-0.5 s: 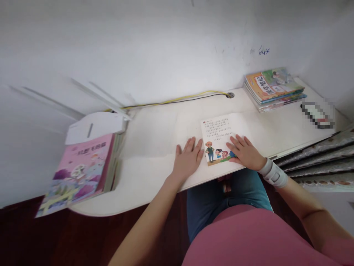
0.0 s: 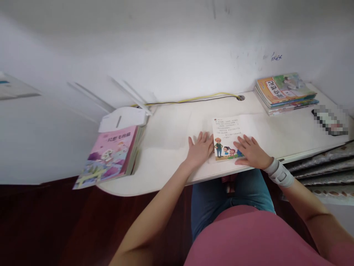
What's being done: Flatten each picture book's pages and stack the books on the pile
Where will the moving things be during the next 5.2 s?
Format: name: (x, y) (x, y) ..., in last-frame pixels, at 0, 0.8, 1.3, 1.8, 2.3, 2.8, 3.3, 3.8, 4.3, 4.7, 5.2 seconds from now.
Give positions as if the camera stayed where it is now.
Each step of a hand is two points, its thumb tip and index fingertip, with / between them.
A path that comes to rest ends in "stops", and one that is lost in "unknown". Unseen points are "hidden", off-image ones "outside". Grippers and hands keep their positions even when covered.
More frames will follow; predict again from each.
yellow picture book: (230, 138) (260, 133) (260, 131) (258, 131) (256, 133) (256, 133) (255, 135) (255, 138) (255, 139) (255, 140) (253, 138)
clear plastic book cover: (221, 138) (236, 140) (236, 138) (232, 139) (222, 139) (221, 140) (222, 141) stops
left hand: (212, 144)/(213, 135) (254, 145)/(245, 133) (254, 145)/(246, 133) (246, 153)/(244, 138) (228, 145)/(222, 133) (234, 151)/(223, 134) (234, 151)/(223, 135) (235, 151)/(222, 135) (235, 153)/(223, 135) (234, 153)/(223, 135) (246, 163)/(242, 146)
right hand: (235, 164)/(233, 143) (278, 138)/(282, 129) (278, 131)/(276, 121) (237, 139)/(232, 114) (231, 139)/(225, 131) (233, 137)/(229, 130) (231, 136)/(227, 129) (232, 128)/(234, 120) (232, 131)/(234, 125) (233, 127)/(232, 121) (241, 129)/(238, 117)

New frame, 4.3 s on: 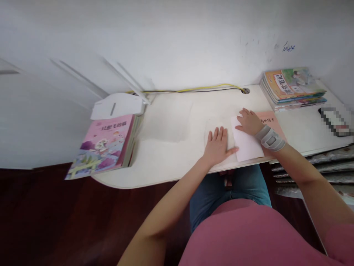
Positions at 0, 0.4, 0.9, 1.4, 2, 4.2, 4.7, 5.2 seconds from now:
yellow picture book: (259, 136) (258, 137) (257, 135) (256, 136) (256, 136) (255, 141) (253, 137) (245, 133)
clear plastic book cover: (225, 137) (225, 138) (227, 137) (226, 138) (226, 140) (263, 140) (256, 130) (245, 129)
left hand: (238, 149)/(226, 130) (237, 149)/(225, 130) (249, 160)/(245, 142) (251, 163)/(251, 146) (256, 163)/(255, 146) (267, 122)/(270, 122) (257, 113)/(258, 101) (228, 125)/(222, 113)
right hand: (236, 126)/(237, 120) (237, 122)/(236, 116) (245, 125)/(242, 112) (246, 134)/(243, 118) (247, 136)/(240, 124) (291, 113)/(264, 117) (276, 133)/(279, 123) (263, 124)/(269, 110)

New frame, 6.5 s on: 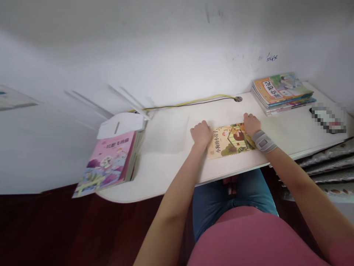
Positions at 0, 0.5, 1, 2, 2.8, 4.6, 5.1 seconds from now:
yellow picture book: (232, 140) (234, 140) (229, 139) (228, 141) (228, 139) (238, 140) (279, 81)
clear plastic book cover: (232, 137) (234, 137) (229, 137) (228, 139) (228, 139) (238, 140) (279, 81)
left hand: (207, 127)/(207, 127) (216, 128)/(212, 119) (233, 139)/(226, 128) (209, 134)/(207, 131) (211, 130)/(209, 129) (217, 150)/(215, 145) (259, 95)/(261, 88)
right hand: (247, 120)/(245, 118) (247, 120)/(244, 117) (227, 131)/(226, 125) (231, 132)/(229, 128) (238, 124)/(236, 126) (250, 122)/(251, 123) (264, 124)/(262, 127)

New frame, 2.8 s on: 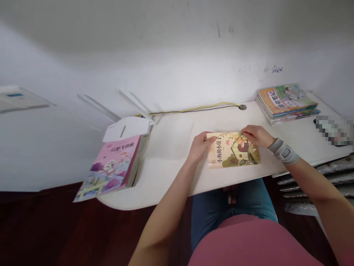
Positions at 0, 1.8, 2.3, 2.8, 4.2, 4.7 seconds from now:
yellow picture book: (234, 149) (245, 149) (287, 92) (291, 95) (283, 98) (283, 98)
clear plastic book cover: (234, 149) (245, 149) (287, 92) (291, 95) (283, 98) (283, 98)
clear plastic book cover: hidden hidden hidden hidden (207, 128) (221, 157)
left hand: (217, 138)/(214, 137) (222, 159)/(220, 153) (264, 105)/(266, 98) (267, 100)/(266, 101) (193, 145)/(198, 138) (192, 175)/(188, 161)
right hand: (243, 133)/(240, 134) (254, 130)/(255, 132) (268, 134)/(266, 136) (268, 134)/(267, 136) (212, 164)/(224, 137) (243, 164)/(240, 153)

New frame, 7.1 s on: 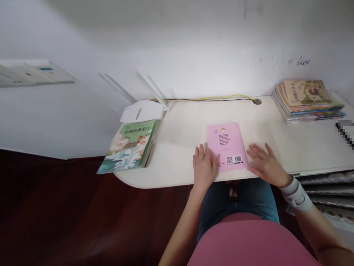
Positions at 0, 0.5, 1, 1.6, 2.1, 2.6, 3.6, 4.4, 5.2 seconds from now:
pink picture book: (227, 147) (226, 145) (225, 145) (226, 146) (235, 147) (242, 144) (238, 141) (236, 144) (238, 146)
clear plastic book cover: (250, 148) (253, 148) (254, 146) (253, 147) (259, 144) (261, 143) (262, 142) (264, 144) (265, 147)
left hand: (217, 157)/(210, 149) (213, 152)/(212, 142) (215, 154)/(212, 141) (214, 157)/(212, 141) (252, 155)/(239, 136) (252, 157)/(257, 142) (256, 158)/(262, 150) (260, 159)/(266, 151) (258, 143)/(255, 131)
right hand: (250, 166)/(246, 153) (235, 170)/(233, 160) (229, 166)/(226, 165) (225, 167)/(227, 165) (252, 159)/(247, 156) (260, 152)/(257, 153) (266, 155)/(268, 145) (269, 153)/(269, 143) (266, 144)/(267, 143)

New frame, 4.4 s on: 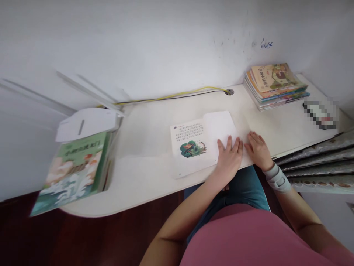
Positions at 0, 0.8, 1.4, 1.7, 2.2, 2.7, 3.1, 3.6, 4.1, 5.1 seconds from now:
pink picture book: (206, 143) (210, 144) (211, 147) (211, 147) (211, 147) (211, 148) (211, 149) (209, 149) (211, 149) (218, 145)
left hand: (238, 152)/(244, 143) (235, 136)/(230, 124) (235, 139)/(230, 130) (236, 140)/(231, 120) (236, 134)/(231, 119) (227, 120)/(229, 119) (228, 119)/(230, 120) (236, 158)/(227, 136) (239, 160)/(234, 138) (240, 151)/(233, 128)
right hand: (247, 144)/(246, 134) (243, 136)/(244, 134) (242, 119)/(241, 119) (238, 123)/(235, 121) (237, 121)/(236, 119) (239, 118)/(239, 120) (238, 119)/(238, 120) (247, 152)/(242, 130) (247, 158)/(240, 137) (250, 150)/(245, 131)

